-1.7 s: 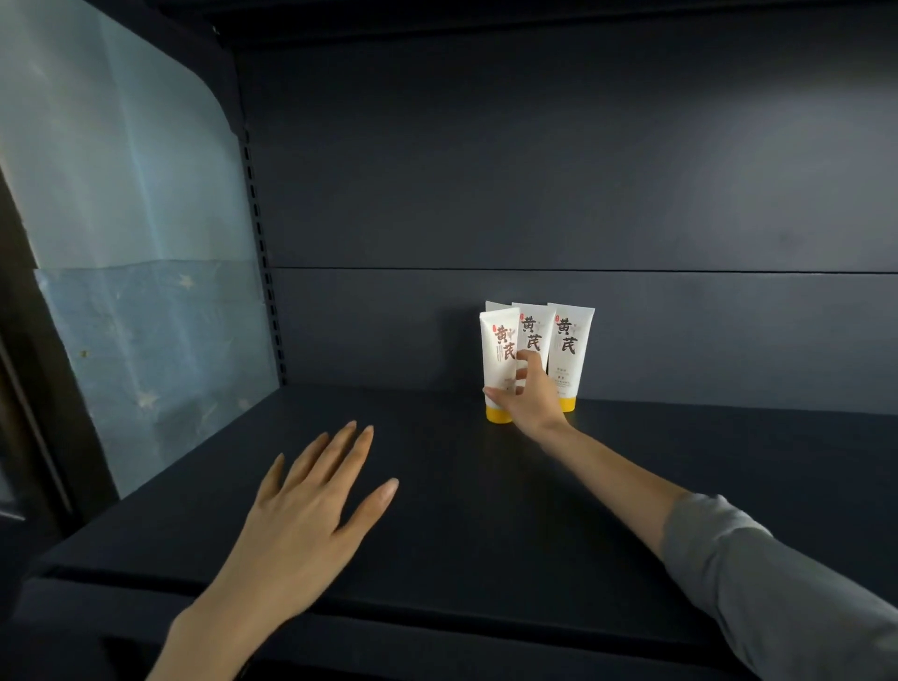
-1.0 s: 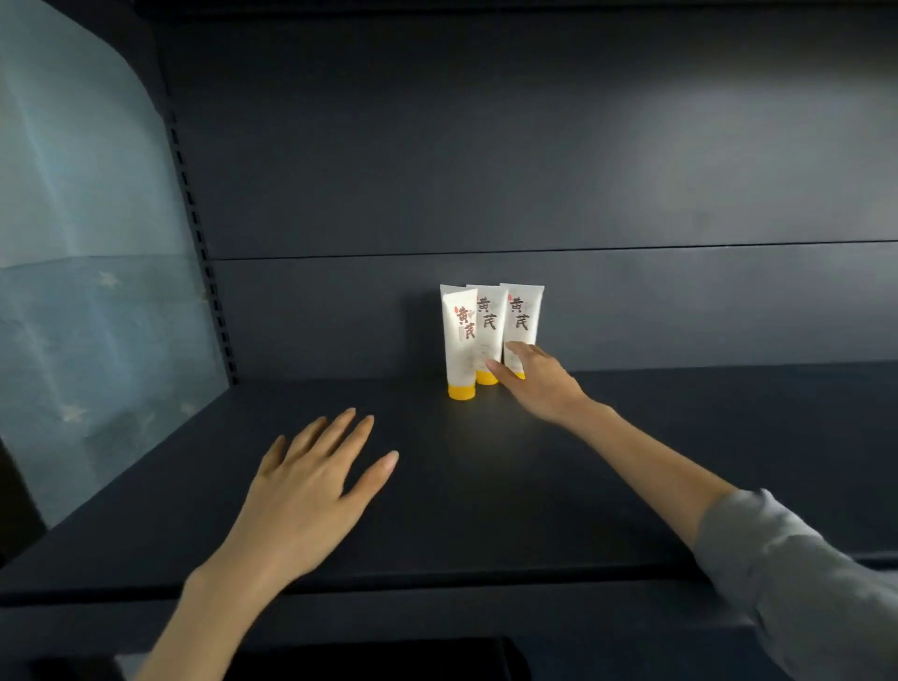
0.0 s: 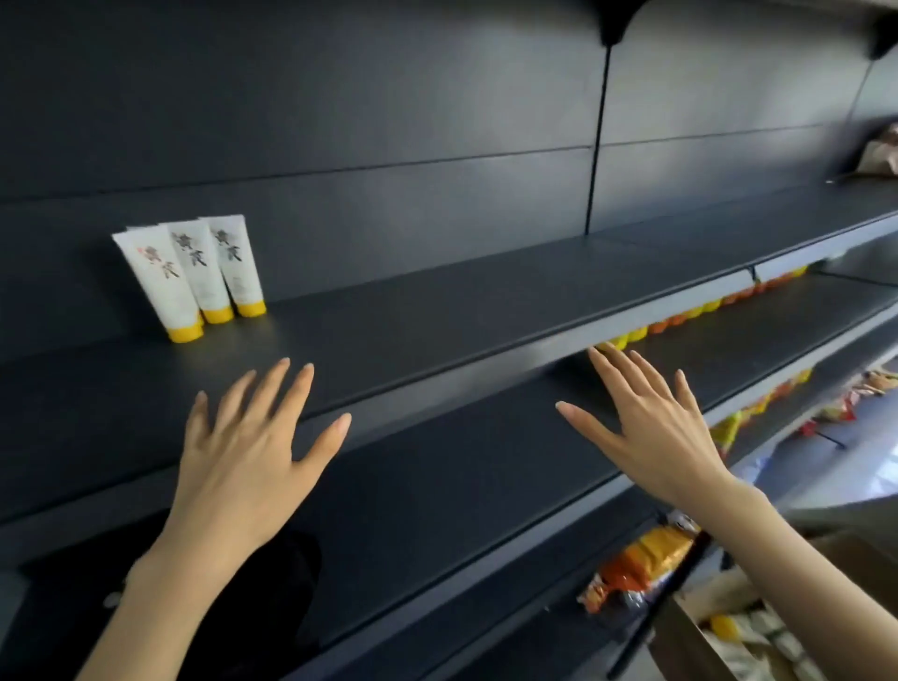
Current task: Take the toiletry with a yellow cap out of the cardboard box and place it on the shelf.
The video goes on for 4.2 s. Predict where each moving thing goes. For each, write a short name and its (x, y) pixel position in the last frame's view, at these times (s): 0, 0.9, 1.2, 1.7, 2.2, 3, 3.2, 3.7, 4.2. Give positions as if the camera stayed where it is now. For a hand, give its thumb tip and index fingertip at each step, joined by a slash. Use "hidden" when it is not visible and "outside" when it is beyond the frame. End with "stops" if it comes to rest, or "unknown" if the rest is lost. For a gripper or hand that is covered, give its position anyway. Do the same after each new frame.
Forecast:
white tube with yellow cap: hidden outside outside outside outside (793, 641) (782, 615) (755, 587) (739, 570)
left hand: (348, 419)/(308, 363) (683, 498)/(653, 455) (735, 514)/(720, 480) (736, 542)/(724, 515) (733, 577)/(719, 556) (787, 611)/(780, 609) (784, 600)/(783, 604) (764, 587)/(765, 589) (742, 568)/(745, 568)
right hand: (566, 407)/(591, 339) outside outside outside outside (798, 648)/(780, 635) (781, 623)/(770, 611) (774, 616)/(762, 614) outside

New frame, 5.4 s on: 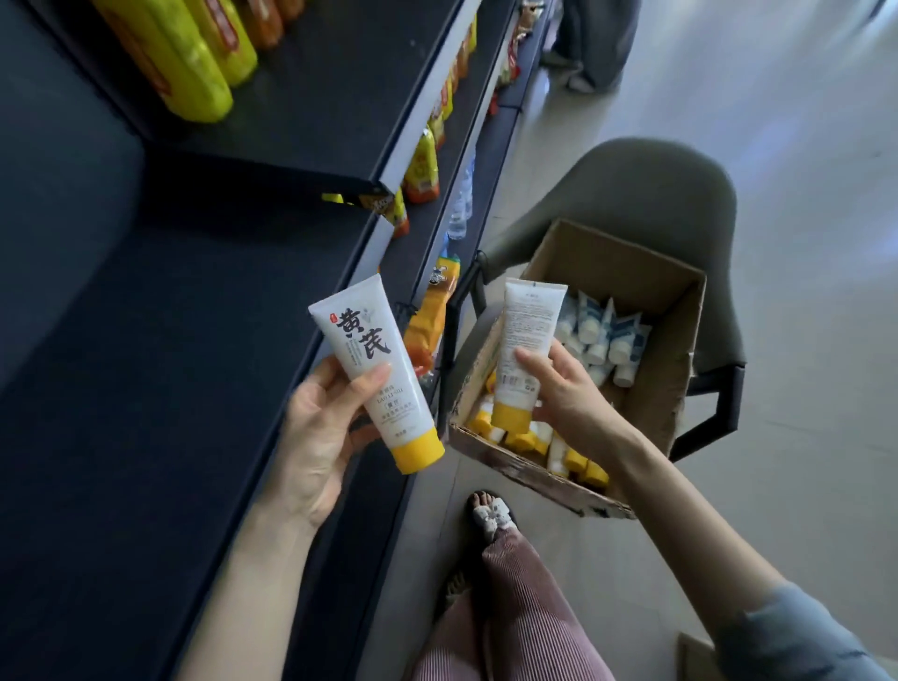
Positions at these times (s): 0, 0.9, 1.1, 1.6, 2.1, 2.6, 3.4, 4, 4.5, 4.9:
white tube with yellow cap: (379, 374) outside hidden hidden hidden hidden hidden hidden hidden hidden
white tube with yellow cap: (525, 354) (363, 487) hidden hidden hidden hidden hidden hidden hidden hidden
left hand: (390, 373)/(385, 346) outside unknown
right hand: (516, 349)/(504, 332) (393, 646)/(317, 491) unknown

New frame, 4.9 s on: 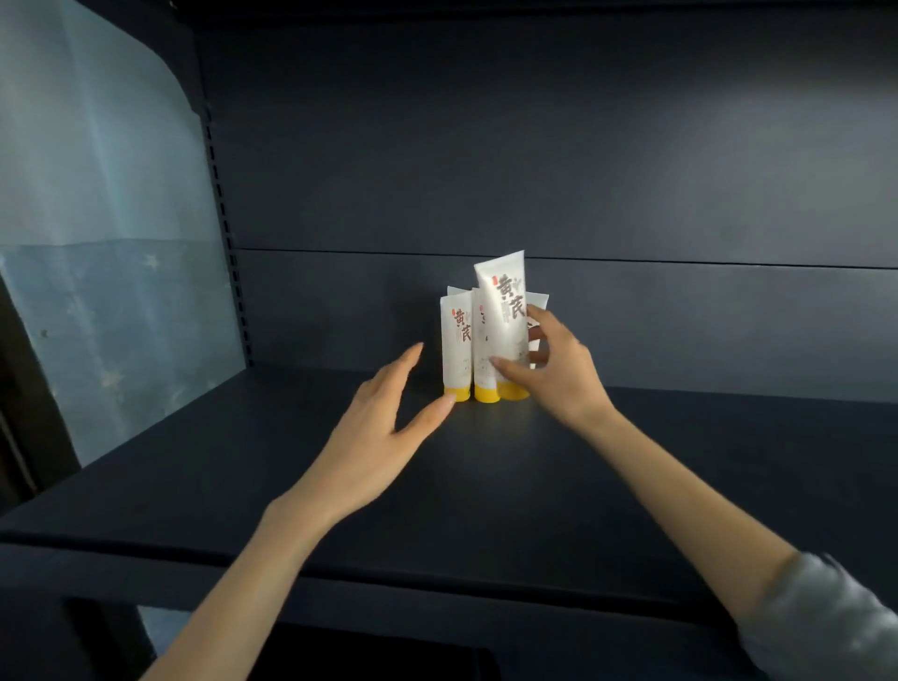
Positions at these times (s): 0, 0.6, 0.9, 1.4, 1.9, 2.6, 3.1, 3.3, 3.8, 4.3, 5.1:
white tube with yellow cap: (505, 323) (535, 355) (530, 352) stops
left hand: (453, 399)/(427, 336) (382, 446)/(366, 384) (388, 448)/(369, 387) (378, 457)/(371, 392) (411, 499)/(412, 422) outside/(760, 614) outside outside outside outside outside
right hand: (489, 356)/(515, 304) (520, 376)/(547, 347) (516, 374)/(544, 351) (541, 371)/(576, 350) (636, 511)/(688, 447) outside unknown

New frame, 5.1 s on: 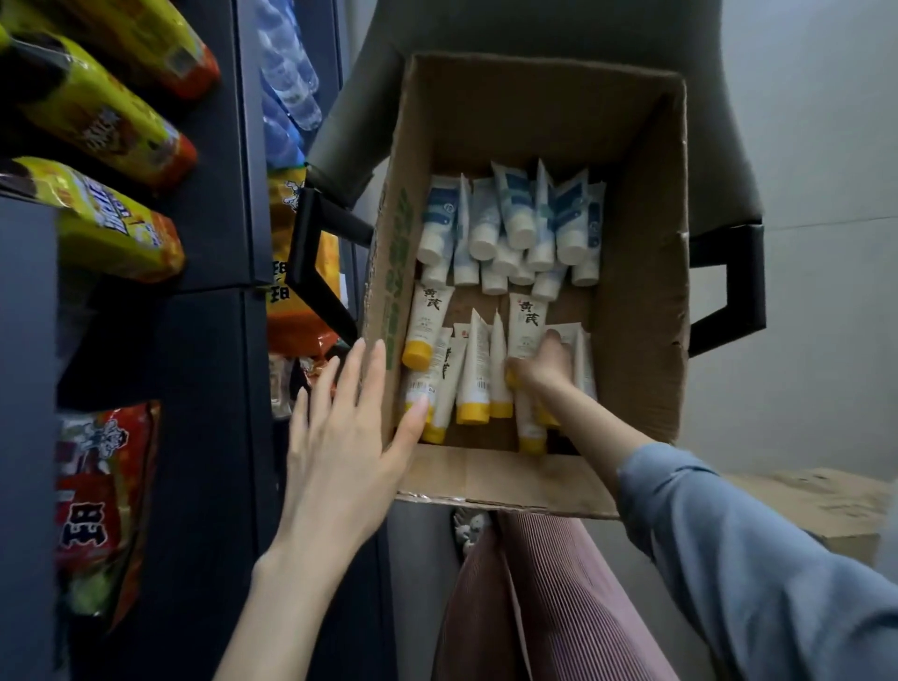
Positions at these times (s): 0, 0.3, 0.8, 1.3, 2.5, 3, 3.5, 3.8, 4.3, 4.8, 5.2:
white tube with yellow cap: (525, 336) (514, 345) (440, 366) (357, 382) (253, 456) hidden hidden hidden hidden hidden hidden
white tube with yellow cap: (476, 368) (476, 368) (476, 368) (476, 368) (483, 371) (422, 492) hidden hidden hidden hidden hidden
left hand: (418, 400)/(371, 328) (432, 381)/(394, 326) (438, 372)/(436, 359) (377, 382)/(373, 360) (280, 437)/(265, 421) outside unknown
right hand: (507, 356)/(538, 339) (496, 360)/(511, 357) (429, 432)/(443, 373) (439, 385)/(452, 342) (467, 382)/(484, 360) (421, 584)/(377, 462) unknown

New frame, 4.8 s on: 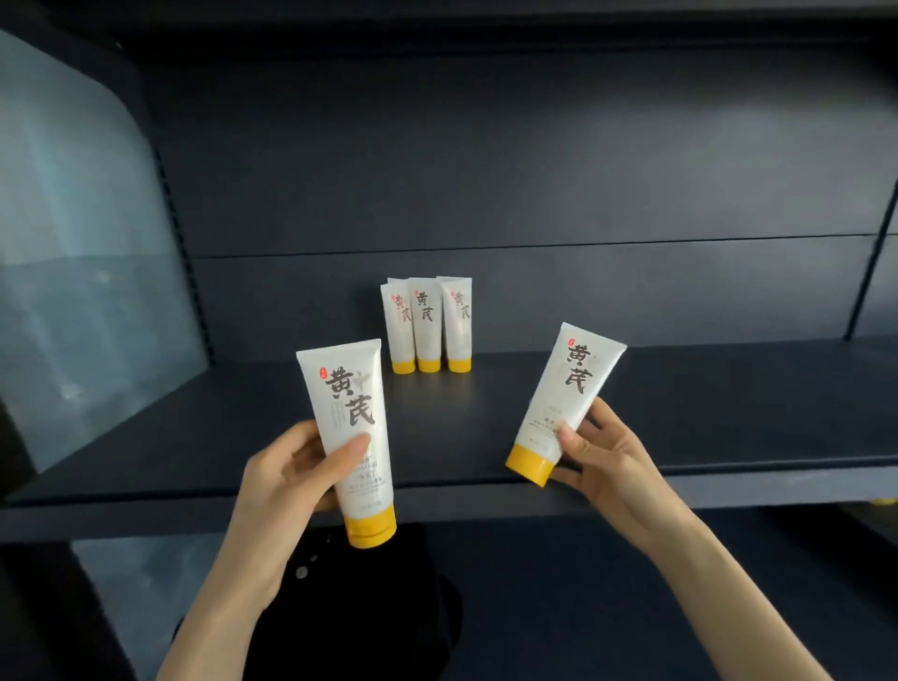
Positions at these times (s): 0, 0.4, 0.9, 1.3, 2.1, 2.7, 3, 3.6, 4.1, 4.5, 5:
white tube with yellow cap: (354, 441) (341, 382) (333, 364) (337, 359) (447, 336) (444, 314) (434, 334) stops
white tube with yellow cap: (564, 404) (436, 314) (400, 334) stops
left hand: (360, 452)/(364, 422) (350, 389)/(350, 368) (341, 369)/(336, 350) (345, 365)/(341, 346) (465, 355)/(442, 337) (399, 407)/(368, 359) (356, 439)/(327, 376) (353, 445)/(331, 385) (381, 466)/(364, 406) (432, 527)/(407, 458) outside/(614, 598)
right hand: (555, 431)/(545, 389) (428, 338)/(432, 305) (394, 357)/(402, 328) (393, 356)/(403, 334) (433, 394)/(457, 318) (425, 349)/(452, 303) (421, 359)/(441, 333) (423, 350)/(440, 339) (513, 406)/(532, 365) (682, 546)/(714, 467) outside

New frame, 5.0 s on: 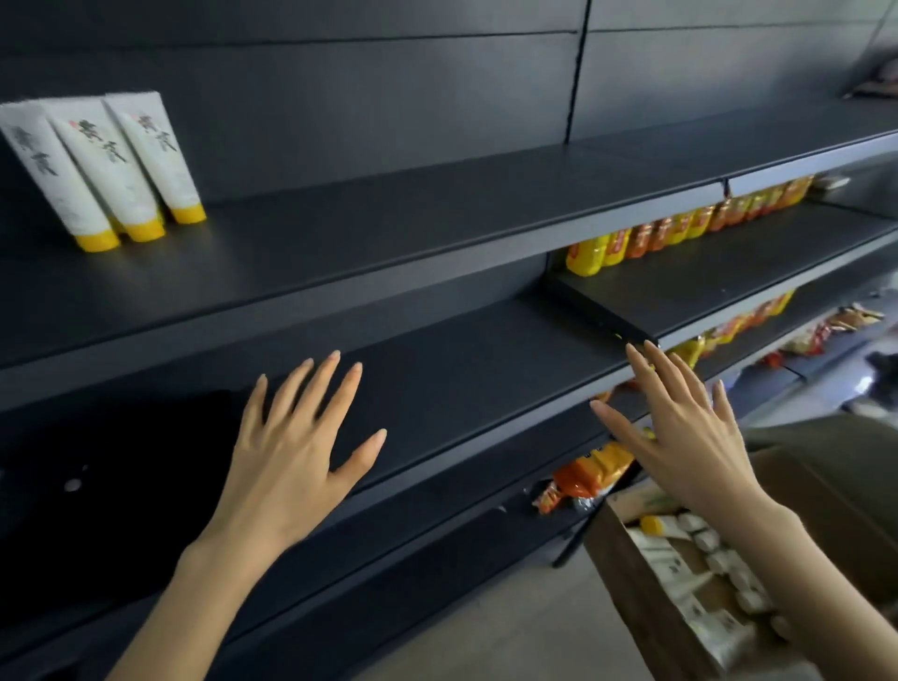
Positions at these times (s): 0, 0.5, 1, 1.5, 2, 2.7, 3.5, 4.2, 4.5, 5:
white tube with yellow cap: hidden (672, 522) (672, 522) (672, 522) (669, 522) (674, 521) (674, 476) (658, 468) stops
left hand: (378, 430)/(346, 382) (597, 424)/(556, 377) (668, 463)/(651, 432) (668, 481)/(657, 458) (659, 478)/(653, 464) (668, 478)/(667, 463) (680, 478)/(681, 474) (664, 471)/(661, 467) (661, 468)/(660, 464) (668, 472)/(666, 468)
right hand: (599, 408)/(631, 340) (801, 522)/(821, 474) (776, 554)/(818, 561) (700, 528)/(731, 554) (664, 509)/(677, 541) (664, 516)/(659, 528) (649, 489)/(671, 486) (688, 561)/(718, 597) (680, 570)/(701, 587) (681, 577)/(699, 587)

